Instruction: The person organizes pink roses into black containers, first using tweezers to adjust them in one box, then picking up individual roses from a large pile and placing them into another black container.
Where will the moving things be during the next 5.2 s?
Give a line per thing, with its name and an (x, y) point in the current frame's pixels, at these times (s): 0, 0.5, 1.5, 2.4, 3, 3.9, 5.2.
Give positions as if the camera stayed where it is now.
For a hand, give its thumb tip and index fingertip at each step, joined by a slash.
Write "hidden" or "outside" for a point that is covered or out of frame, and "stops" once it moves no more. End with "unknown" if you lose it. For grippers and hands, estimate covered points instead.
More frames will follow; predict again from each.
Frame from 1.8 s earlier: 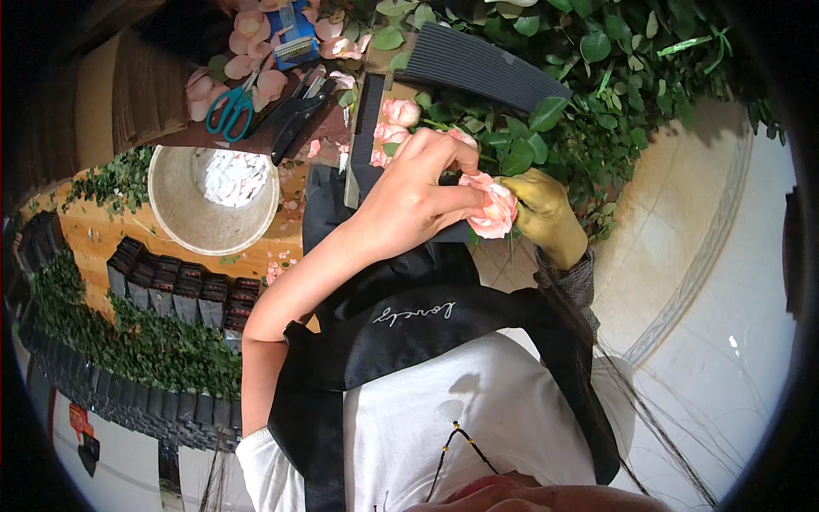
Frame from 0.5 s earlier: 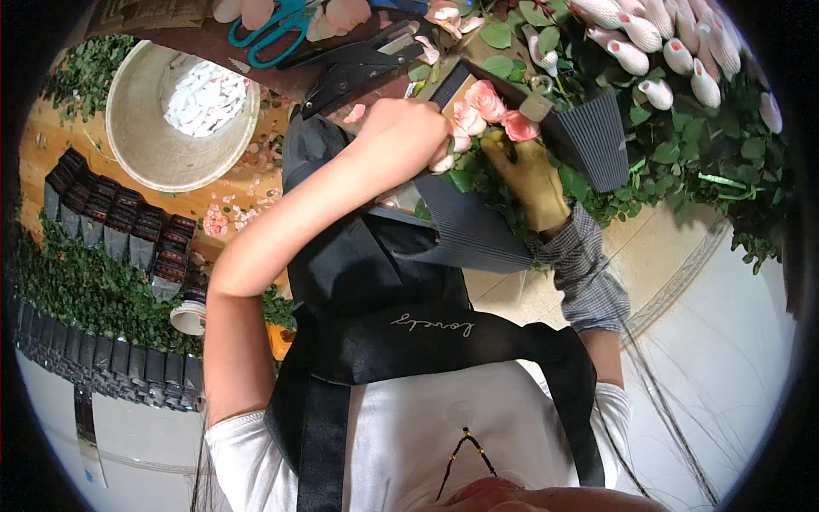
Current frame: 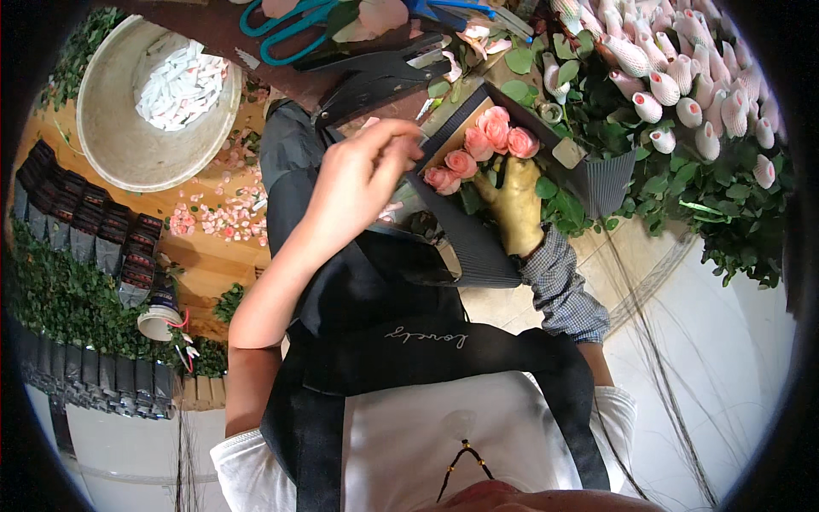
open pink rose: (521, 142) (521, 142) (501, 171) (497, 172) (490, 171) (493, 166) (491, 174)
left hand: (405, 142)/(413, 134) (464, 142)/(469, 118) (478, 171)/(483, 161) (475, 175)/(498, 166) (473, 186)/(486, 180) (477, 172)/(493, 161) (487, 182)/(507, 169)
right hand: (477, 173)/(501, 138) (491, 167)/(508, 150) (488, 177)/(494, 163) (477, 181)/(479, 164) (476, 181)/(481, 167) (476, 179)/(479, 163) (476, 172)/(473, 155)

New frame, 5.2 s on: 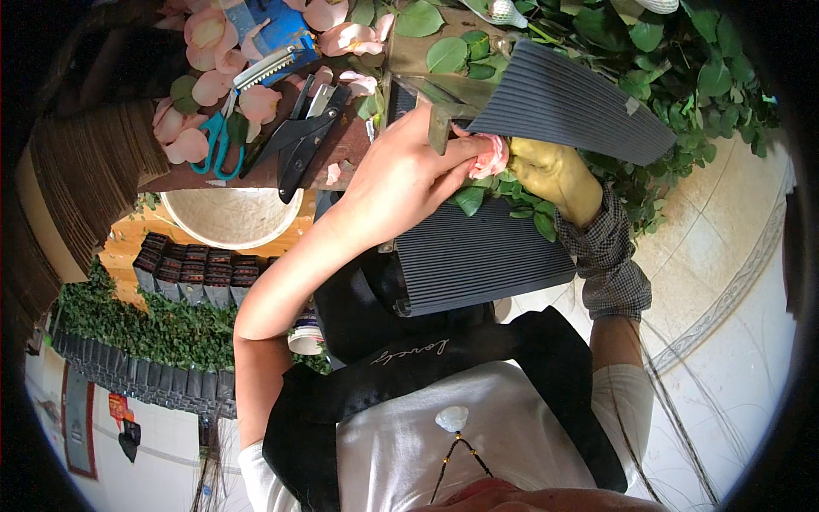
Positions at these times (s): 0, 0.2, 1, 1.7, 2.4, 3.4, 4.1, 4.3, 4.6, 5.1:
open pink rose: (490, 156) (490, 156) (485, 158) (469, 147) (446, 140) stops
left hand: (469, 175)/(484, 149) (464, 171)/(478, 149) (454, 169)/(459, 152) (349, 136)/(342, 164) (398, 165)/(409, 149) (379, 155)/(429, 161) (424, 178)/(430, 152) (410, 128)/(403, 101) (419, 117)/(406, 69) (417, 120)/(394, 92)
right hand: (499, 150)/(482, 134) (498, 145)/(486, 136) (499, 153)/(486, 139) (496, 162)/(491, 147) (476, 167)/(479, 113) (482, 167)/(483, 119) (469, 144)/(483, 108) (460, 141)/(461, 111) (448, 127)/(455, 121) (463, 147)/(462, 126)

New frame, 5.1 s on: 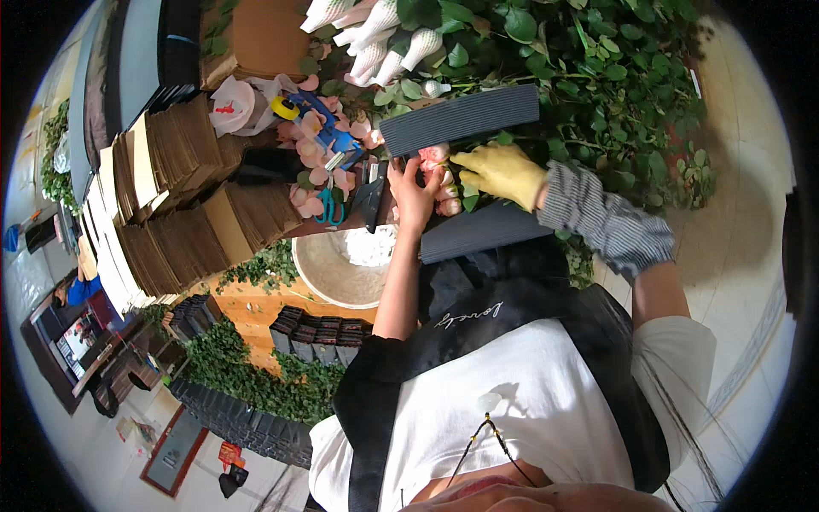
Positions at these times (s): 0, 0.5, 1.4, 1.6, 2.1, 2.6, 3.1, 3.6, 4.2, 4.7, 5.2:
black corrugated wrapping sheet: hidden hidden (123, 79) (123, 79) (128, 56) hidden (441, 76) (463, 97) (461, 181) (462, 210) (495, 159)
small brown cardboard piece: hidden hidden (231, 225) (231, 225) (231, 225) (231, 225) (231, 225) (231, 225) (231, 225) (231, 209) (445, 170)
left hand: (440, 170)/(421, 158) (440, 173)/(422, 158) (461, 167)/(461, 173) (464, 169)/(463, 176) (478, 172)/(467, 165) (468, 179)/(463, 175) (437, 186)/(423, 192) (470, 176)/(454, 148) (323, 147)/(308, 133) (247, 216)/(231, 206) (434, 165)/(436, 172)
right hand: (465, 175)/(464, 163) (454, 158)/(434, 148) (455, 159)/(438, 118) (284, 91)/(264, 47) (177, 4)/outside outside (518, 156)/(535, 151) (480, 188)/(448, 150) (484, 184)/(449, 144) (478, 192)/(444, 150) (484, 187)/(469, 161)

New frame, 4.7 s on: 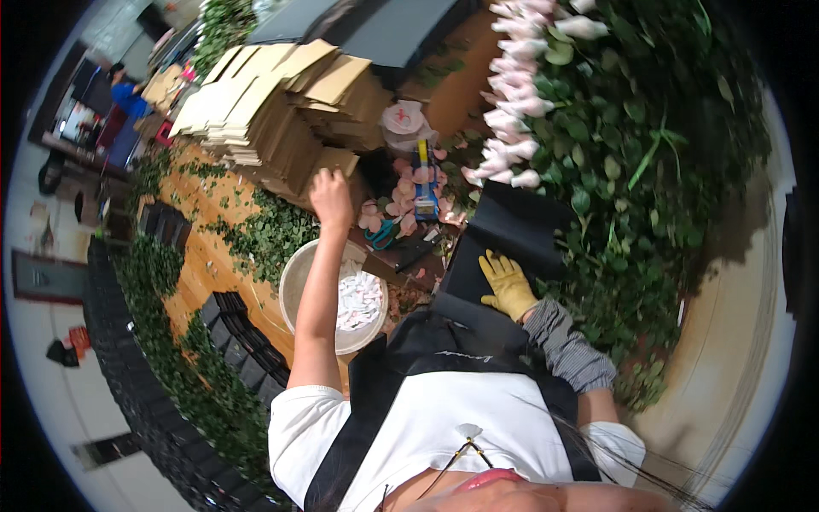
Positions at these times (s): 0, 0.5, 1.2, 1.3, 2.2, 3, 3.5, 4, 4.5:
black corrugated wrapping sheet: (502, 262) (534, 247) (567, 262) (564, 260) (564, 260) (564, 260) (520, 249) (512, 239) (512, 239)
small brown cardboard piece: (335, 169) (475, 270) (473, 266) (462, 265) (470, 265) (480, 256) stops
rose with white net sleeve: hidden hidden hidden hidden (642, 218) (528, 307) (511, 296) (518, 299) (518, 299)
left hand: (337, 184)/(334, 168) (471, 261)/(467, 269) (467, 270)/(472, 267) (462, 272)/(464, 271) (477, 270)/(472, 269) (473, 294)/(482, 280) (474, 283)/(472, 272) (463, 290)/(472, 277) (474, 287)/(485, 275)
right hand: (484, 300)/(484, 256) (489, 301)/(490, 279) (490, 273)/(484, 260) (530, 263)/(521, 247) (668, 305)/(674, 292) (556, 332)/(559, 326) (520, 241)/(515, 237) (649, 30)/(646, 7) (677, 23)/(671, 14)

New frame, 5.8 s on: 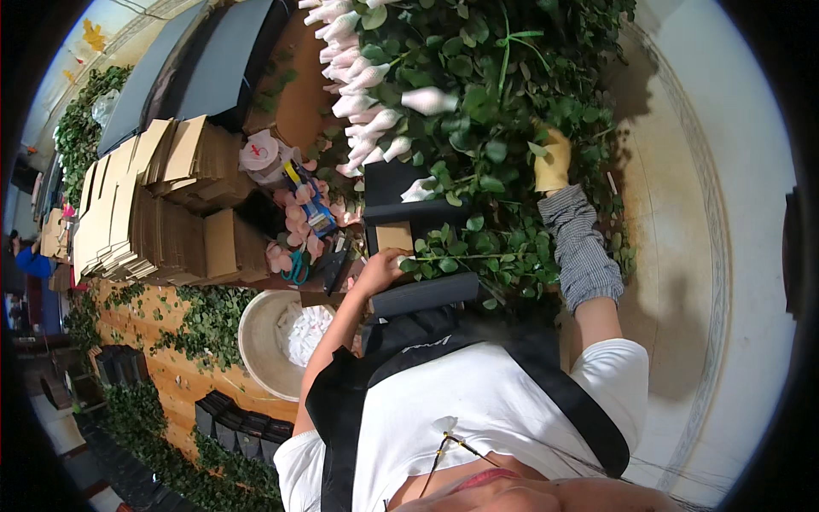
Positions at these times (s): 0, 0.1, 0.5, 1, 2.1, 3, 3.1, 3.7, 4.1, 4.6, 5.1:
rose with white net sleeve: (480, 115) (505, 78) (454, 207) (441, 237) hidden (445, 236) stops
rose with white net sleeve: hidden hidden hidden hidden (503, 232) (582, 222) (588, 232) (467, 195) (469, 171) (464, 193) (570, 143)
left hand: (402, 271)/(405, 254) (403, 269)/(404, 254) (405, 266)/(405, 252) (399, 273)/(396, 264) (449, 254)/(447, 200) (402, 264)/(406, 251) (397, 269)/(403, 254) (394, 269)/(400, 249) stops
right hand: (531, 138)/(530, 131) (554, 126)/(555, 126) (514, 239)/(505, 225) (501, 245)/(500, 243) (539, 220)/(535, 206) (601, 255)/(604, 236) (610, 272)/(620, 256) (600, 255)/(593, 243) (548, 160)/(548, 155) (507, 200)/(507, 182) (571, 156)/(568, 143)

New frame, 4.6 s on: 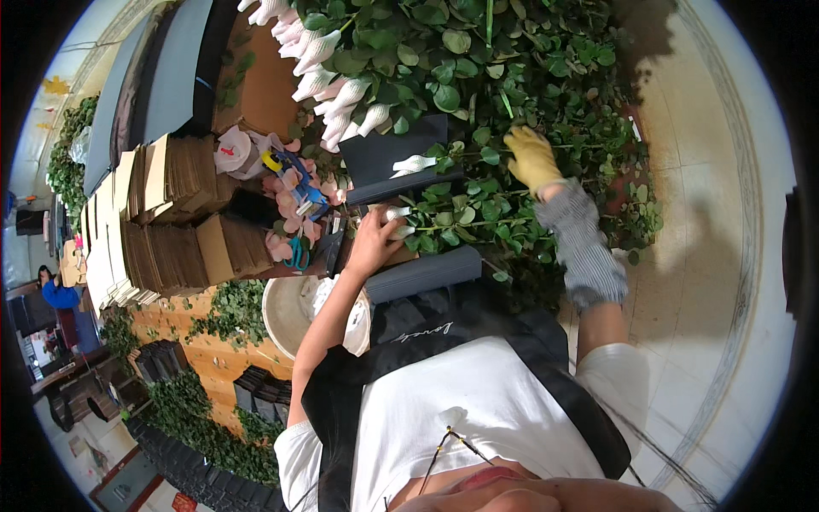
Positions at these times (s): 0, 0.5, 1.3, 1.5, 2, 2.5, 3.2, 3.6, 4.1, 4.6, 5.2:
rose with white net sleeve: (461, 154) (573, 104) (435, 247) stops
rose with white net sleeve: (454, 160) (454, 160) (454, 160) (451, 169) (434, 200) (420, 205) stops
rose with white net sleeve: hidden hidden hidden hidden hidden outside outside outside (359, 19) (480, 152) (509, 187)
left hand: (399, 241)/(401, 220) (397, 241)/(400, 221) (392, 248)/(391, 229) (397, 246)/(400, 229) (405, 242)/(397, 216) (396, 241)/(385, 210) (398, 244)/(382, 214) (404, 241)/(389, 211) (404, 243)/(389, 212) (478, 197)/(448, 135) (493, 225)/(496, 190)
right hand: (510, 157)/(509, 137) (577, 115)/(573, 100) (480, 205)/(478, 180) (491, 185)/(488, 168) (490, 203)/(486, 197) (484, 196)/(471, 186) (480, 207)/(467, 197) (465, 46)/(451, 17) outside (501, 133)/(507, 105) (515, 144)/(525, 101)

